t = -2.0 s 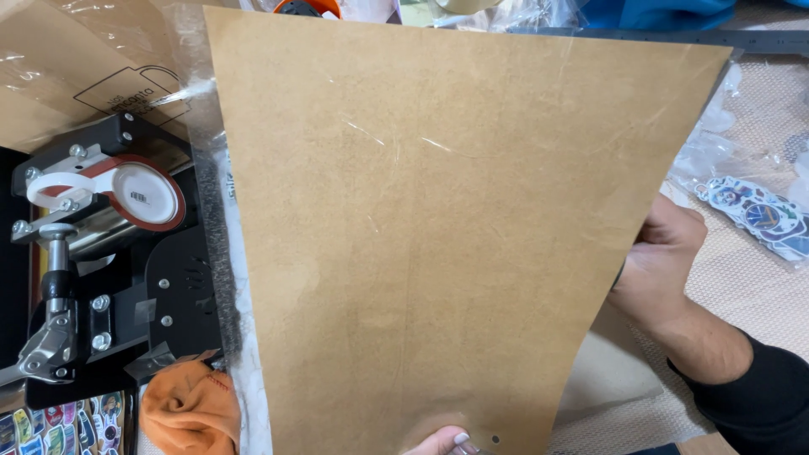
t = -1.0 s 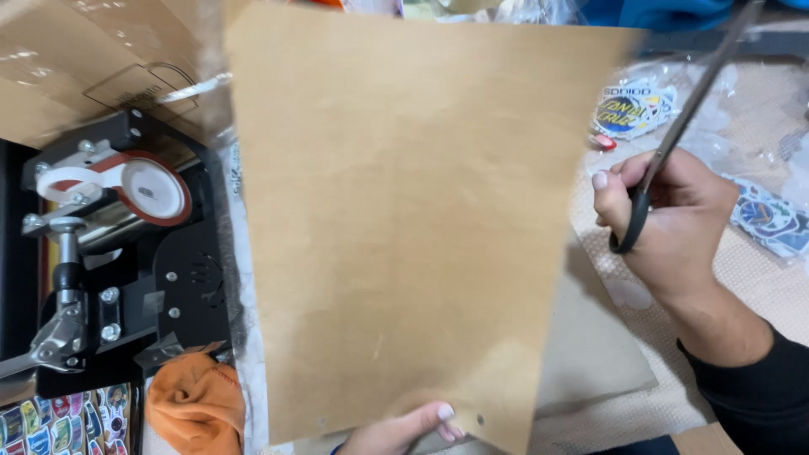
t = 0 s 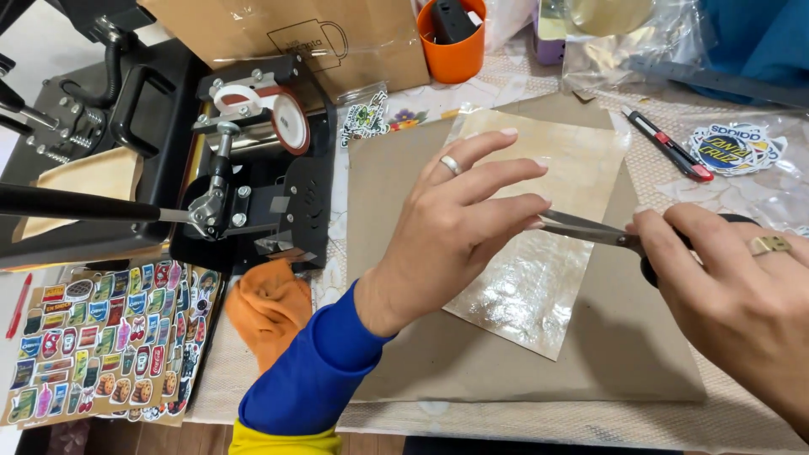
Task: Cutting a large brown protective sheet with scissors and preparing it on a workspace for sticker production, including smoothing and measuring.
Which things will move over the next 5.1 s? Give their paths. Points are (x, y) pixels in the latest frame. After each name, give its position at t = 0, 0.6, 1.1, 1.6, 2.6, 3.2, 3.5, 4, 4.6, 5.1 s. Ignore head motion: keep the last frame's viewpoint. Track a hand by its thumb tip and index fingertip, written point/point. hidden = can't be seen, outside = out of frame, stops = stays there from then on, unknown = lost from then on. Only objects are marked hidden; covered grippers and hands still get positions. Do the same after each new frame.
black-handled scissors: (616, 236) (565, 235) (543, 234) (545, 225) (529, 130) (535, 140) (527, 143) (525, 145) (538, 149) (580, 174)
left hand: (538, 214)/(538, 208) (501, 198)/(504, 199) (513, 202)/(519, 202) (520, 212)/(524, 204) (499, 173)/(498, 165) (497, 178)/(506, 175) (501, 186)/(511, 182) (502, 184)/(509, 180) (526, 203)/(522, 187) (482, 170)/(478, 159)
right hand: (641, 229)/(645, 220) (632, 231)/(595, 216) (607, 234)/(576, 219) (576, 232)/(566, 216) (522, 198)/(547, 188) (522, 195)/(556, 189) (520, 204)/(550, 194) (522, 216)/(557, 203) (552, 212)/(570, 205) (578, 228)/(568, 191)

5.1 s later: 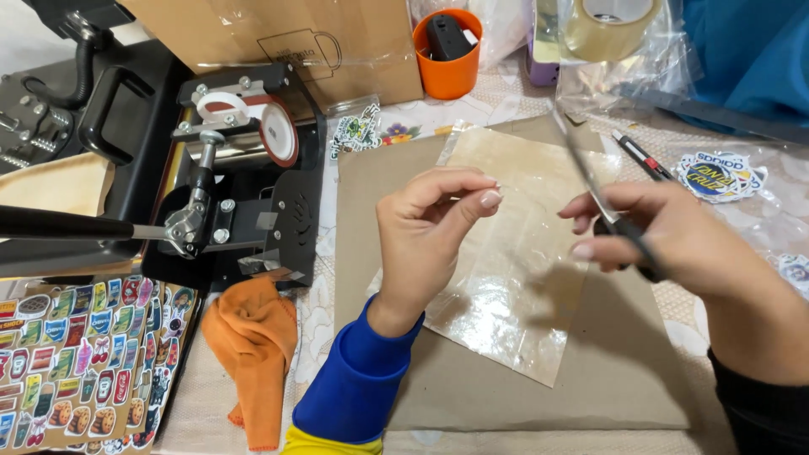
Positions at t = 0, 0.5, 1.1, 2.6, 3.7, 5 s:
brown laminated paper sheet with punched holes: (503, 246) (503, 246) (503, 246) (503, 246) (491, 244) (423, 234)
black-handled scissors: (603, 209) (583, 264) (583, 264) (583, 264) (563, 251) (545, 250)
left hand: (494, 197)/(490, 186) (530, 247)/(542, 234) (507, 346)/(521, 230) (482, 345)/(448, 240) (377, 306)/(366, 291) (348, 172)/(342, 140)
right hand: (581, 255)/(569, 216) (591, 225)/(555, 191) (576, 250)/(526, 169) (519, 279)/(470, 209) (560, 270)/(565, 242) (508, 242)/(522, 237)

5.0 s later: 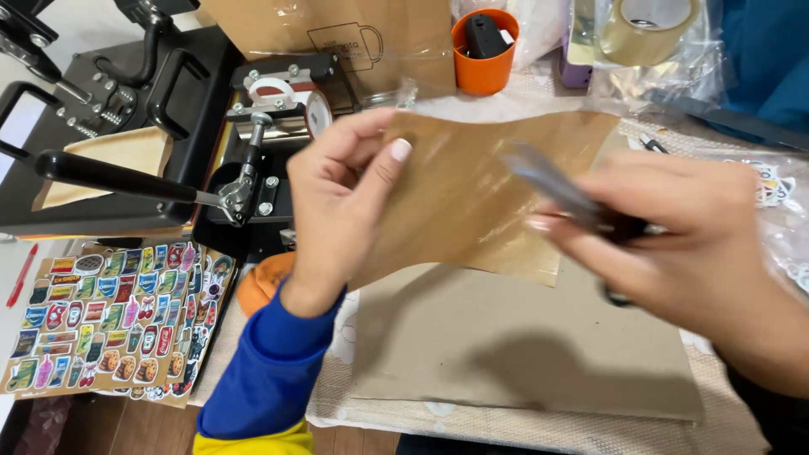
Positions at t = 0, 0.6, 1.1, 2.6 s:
brown laminated paper sheet with punched holes: (474, 196) (452, 224) (446, 220) (462, 203)
black-handled scissors: (582, 209) (464, 168) (457, 162) (644, 128)
left hand: (403, 146)/(399, 118) (425, 193)/(429, 164) (422, 194)/(429, 166) (378, 163)/(375, 145)
right hand: (542, 217)/(555, 213) (441, 168)/(442, 161) (447, 173)/(442, 171) (594, 122)/(619, 94)

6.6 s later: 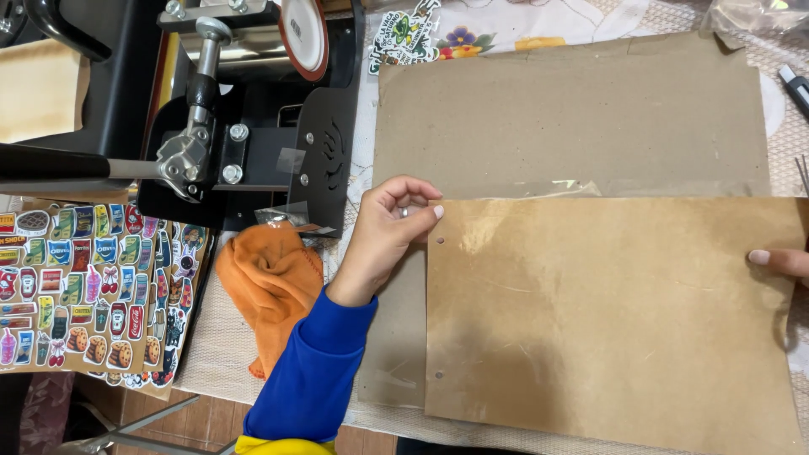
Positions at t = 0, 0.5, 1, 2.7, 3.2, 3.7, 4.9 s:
brown laminated paper sheet with punched holes: (613, 316) (614, 315) (609, 316) (495, 173) (462, 95) (491, 99) (552, 213)
black-handled scissors: hidden hidden (800, 199) outside (793, 236) (783, 234) (783, 234)
left hand: (440, 211)/(437, 195) (441, 212)/(442, 186) (441, 207)/(438, 171) (512, 272)/(503, 262) (487, 282)/(503, 314) (502, 286)/(519, 307) (491, 315)/(499, 308)

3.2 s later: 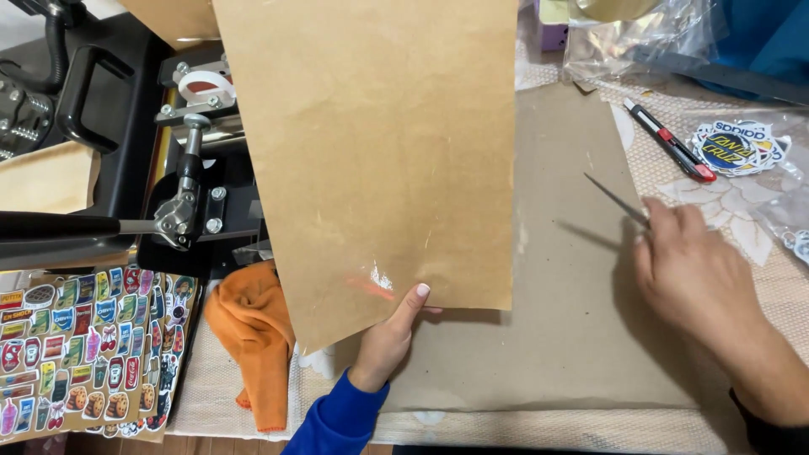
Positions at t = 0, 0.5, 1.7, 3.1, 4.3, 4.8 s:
brown laminated paper sheet with punched holes: (379, 145) (397, 146) (467, 225) (471, 221) stops
left hand: (420, 284)/(441, 312) (434, 287)/(456, 306) (430, 314)/(438, 308) (445, 311)/(410, 311) stops
right hand: (632, 232)/(646, 201) (510, 264)/(511, 214) (526, 320)/(543, 316) (550, 315)/(588, 324) (583, 317)/(636, 305) (539, 321)/(587, 301)

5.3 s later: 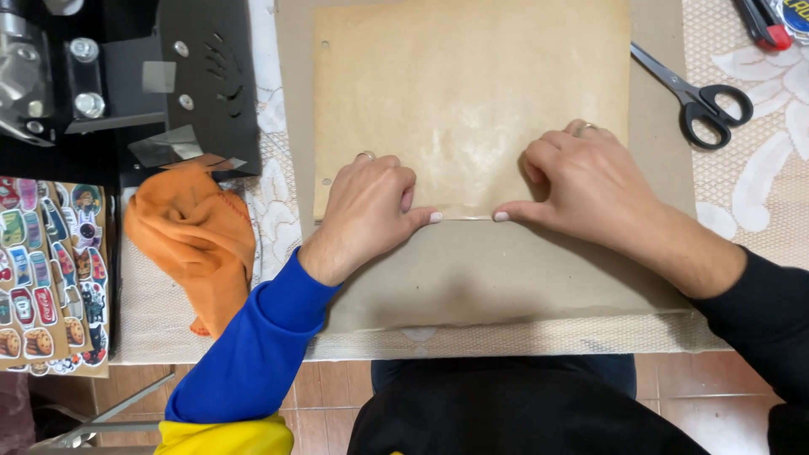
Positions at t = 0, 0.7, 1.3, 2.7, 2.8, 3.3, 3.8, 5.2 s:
brown laminated paper sheet with punched holes: (470, 107) (471, 109) (472, 106) (471, 107) (472, 110) (475, 110) (480, 111) (489, 131)
left hand: (439, 217)/(397, 212) (387, 213)/(364, 210) (382, 212)/(359, 210) (325, 210)/(310, 215) (297, 199)/(300, 192) (434, 281)/(371, 214) (390, 252)/(310, 218) (383, 294)/(393, 278)
right hand: (494, 222)/(546, 190) (446, 217)/(483, 185) (418, 206)/(445, 185) (389, 215)/(416, 188) (389, 216)/(419, 190) (399, 199)/(419, 191) (419, 199)/(428, 193) (432, 286)/(409, 237)

